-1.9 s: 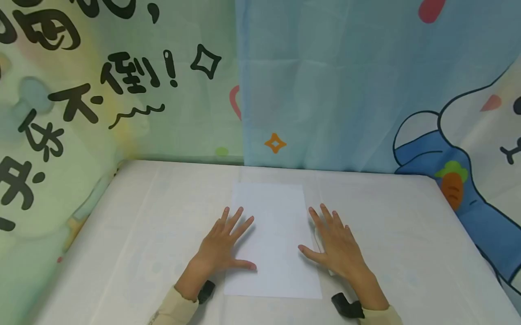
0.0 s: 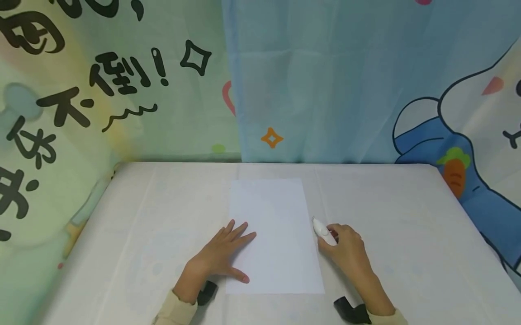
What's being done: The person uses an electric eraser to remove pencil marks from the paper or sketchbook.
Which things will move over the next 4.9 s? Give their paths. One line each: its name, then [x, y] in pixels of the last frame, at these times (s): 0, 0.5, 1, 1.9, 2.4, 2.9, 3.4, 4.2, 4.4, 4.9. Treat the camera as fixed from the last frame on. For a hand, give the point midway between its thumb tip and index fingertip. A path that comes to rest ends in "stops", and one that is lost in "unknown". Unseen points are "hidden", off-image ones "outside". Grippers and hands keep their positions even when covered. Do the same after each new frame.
white electric eraser: [325, 234] [325, 229] [324, 229] [334, 218] [329, 216] [319, 210] [321, 212] [320, 216] [316, 216] [321, 211]
right hand: [337, 231] [334, 223] [330, 221] [342, 212] [338, 206] [330, 202] [334, 201] [328, 207] [326, 208] [326, 202]

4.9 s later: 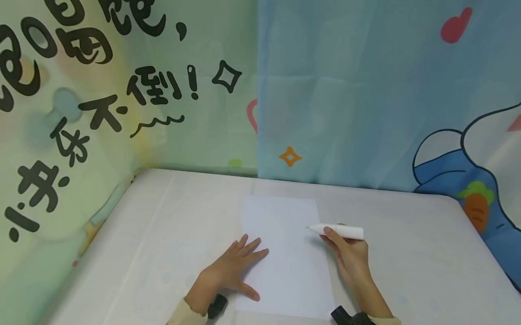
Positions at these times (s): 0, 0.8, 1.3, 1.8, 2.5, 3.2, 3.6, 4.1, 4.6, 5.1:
white electric eraser: [337, 231] [332, 217] [330, 212] [321, 205] [320, 201] [317, 197] stops
right hand: [342, 222] [338, 211] [336, 206] [329, 201] [326, 197] [324, 192] [326, 189] [325, 190] stops

